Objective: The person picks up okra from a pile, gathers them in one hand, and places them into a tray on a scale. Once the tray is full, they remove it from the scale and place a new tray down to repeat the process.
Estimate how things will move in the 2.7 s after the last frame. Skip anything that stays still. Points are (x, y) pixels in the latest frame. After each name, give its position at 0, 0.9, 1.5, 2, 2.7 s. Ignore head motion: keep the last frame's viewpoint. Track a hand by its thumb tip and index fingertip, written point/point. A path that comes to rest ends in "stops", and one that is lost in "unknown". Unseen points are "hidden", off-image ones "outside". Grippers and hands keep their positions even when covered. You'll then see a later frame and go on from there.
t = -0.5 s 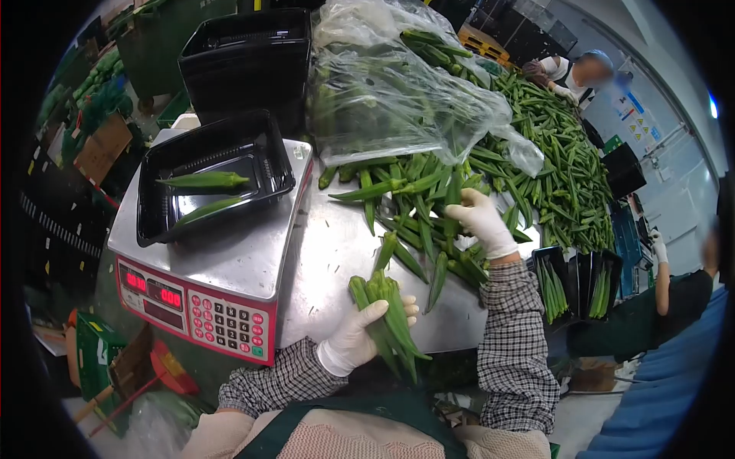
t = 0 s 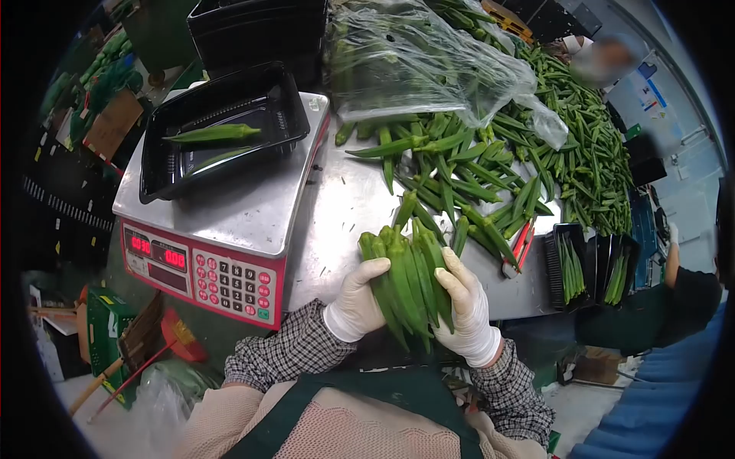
bunch of green okra: (404, 281) (387, 295) (252, 110) (226, 126) (226, 126)
left hand: (383, 260)/(413, 244) (378, 288)/(405, 259) (232, 145)/(240, 71) (95, 137)/(97, 86) (404, 306)/(416, 303)
right hand: (435, 303)/(439, 270) (410, 349)/(426, 315) (447, 327)/(470, 285) (451, 309)/(460, 271) (499, 251)/(509, 227)

